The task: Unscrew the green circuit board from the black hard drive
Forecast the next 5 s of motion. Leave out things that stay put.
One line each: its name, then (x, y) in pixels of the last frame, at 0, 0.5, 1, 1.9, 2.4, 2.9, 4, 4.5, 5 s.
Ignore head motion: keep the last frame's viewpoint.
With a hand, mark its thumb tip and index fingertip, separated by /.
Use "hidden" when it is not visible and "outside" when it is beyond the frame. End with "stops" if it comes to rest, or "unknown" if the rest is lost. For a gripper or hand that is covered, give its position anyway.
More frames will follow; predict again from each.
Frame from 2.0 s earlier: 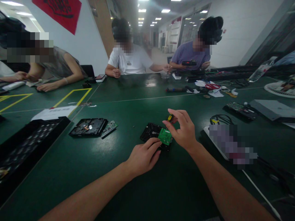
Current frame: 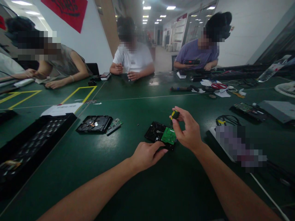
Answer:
left hand: (165, 151)/(164, 145) (165, 151)/(165, 137) (164, 151)/(165, 139) stops

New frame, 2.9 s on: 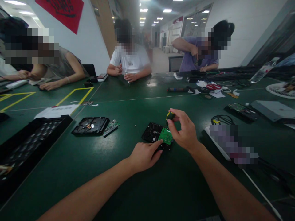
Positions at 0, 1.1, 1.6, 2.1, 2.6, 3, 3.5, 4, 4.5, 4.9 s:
left hand: (160, 152)/(163, 141) (161, 151)/(163, 140) (161, 151)/(163, 141) (161, 152)/(163, 140) (161, 151)/(164, 142) (160, 152)/(164, 143) (161, 152)/(164, 142) (161, 151)/(164, 141) (162, 151)/(164, 142) (145, 129)/(147, 127)

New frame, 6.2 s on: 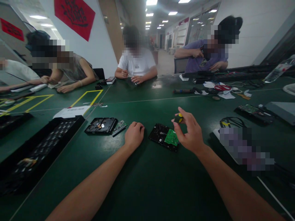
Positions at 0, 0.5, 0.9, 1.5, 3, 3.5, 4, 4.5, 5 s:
black and yellow screwdriver: (177, 120) (177, 121) (183, 119) (179, 120) (176, 122) (176, 121) (181, 119) (178, 127) (175, 140)
left hand: (143, 127)/(143, 127) (143, 127)/(144, 128) (142, 127)/(143, 126) (142, 127)/(143, 127) (142, 127)/(146, 127) (144, 127)/(147, 127) (143, 127)/(147, 126) (143, 127)/(146, 126) (157, 136)/(160, 134)
right hand: (176, 123)/(178, 108) (176, 124)/(177, 108) (180, 121)/(186, 106) (178, 122)/(179, 109) (172, 124)/(176, 111) (175, 124)/(178, 108) (179, 123)/(183, 107) (175, 122)/(175, 112) (160, 141)/(162, 138)

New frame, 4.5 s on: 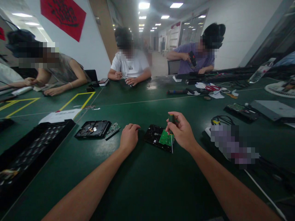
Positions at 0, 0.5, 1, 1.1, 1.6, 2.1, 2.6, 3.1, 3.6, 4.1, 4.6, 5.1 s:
black and yellow screwdriver: (171, 127) (168, 140) (167, 141) (168, 141) (169, 140) (169, 140) (182, 131) (183, 131) (184, 130) (182, 129) (183, 130) (181, 132)
left hand: (137, 129)/(140, 128) (151, 137)/(154, 135) (151, 139)/(156, 137) (151, 138)/(155, 137) (152, 140)/(156, 140) (154, 141)/(157, 143) (132, 125)/(136, 123) (136, 129)/(140, 126) (142, 129)/(145, 125) (144, 130)/(145, 127) (147, 133)/(149, 129) (162, 160)/(159, 133)
right hand: (168, 122)/(168, 113) (154, 142)/(156, 139) (153, 140)/(154, 142) (153, 141)/(154, 141) (155, 141)/(156, 138) (156, 142)/(158, 140) (170, 130)/(170, 129) (174, 132)/(173, 131) (176, 132)/(177, 133) (176, 131)/(176, 132) (174, 129)/(174, 130) (173, 134)/(172, 135)

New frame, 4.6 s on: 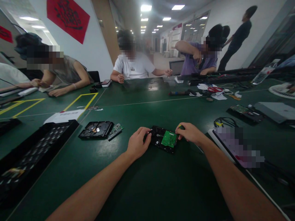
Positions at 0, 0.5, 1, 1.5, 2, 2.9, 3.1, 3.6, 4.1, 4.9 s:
black and yellow screwdriver: (185, 132) (183, 133) (178, 134) (177, 134) (178, 135) (178, 134) (178, 135) (177, 136) stops
left hand: (149, 134)/(151, 130) (165, 161)/(161, 134) (167, 165)/(170, 144) stops
right hand: (177, 131)/(176, 131) (175, 135)/(175, 136) (170, 135)/(170, 137) (170, 134)/(170, 136) (170, 135)/(170, 136) (170, 134)/(170, 136) (170, 134)/(169, 136) (170, 136)/(169, 137) stops

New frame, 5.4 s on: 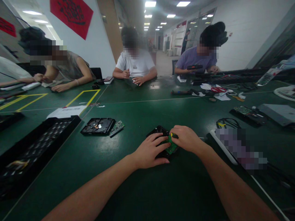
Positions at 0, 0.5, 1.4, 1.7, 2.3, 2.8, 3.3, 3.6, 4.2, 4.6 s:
black and yellow screwdriver: (179, 136) (179, 136) (182, 118) (179, 121) (179, 120) (177, 121) (176, 121) (180, 121) (178, 120) (176, 120)
right hand: (173, 136)/(172, 137) (173, 136)/(172, 137) (179, 119)/(181, 109) (176, 122)/(176, 109) (175, 122)/(180, 108) (174, 123)/(178, 109) (175, 123)/(175, 110) (175, 121)/(176, 112) (175, 121)/(176, 111) (178, 121)/(175, 110)

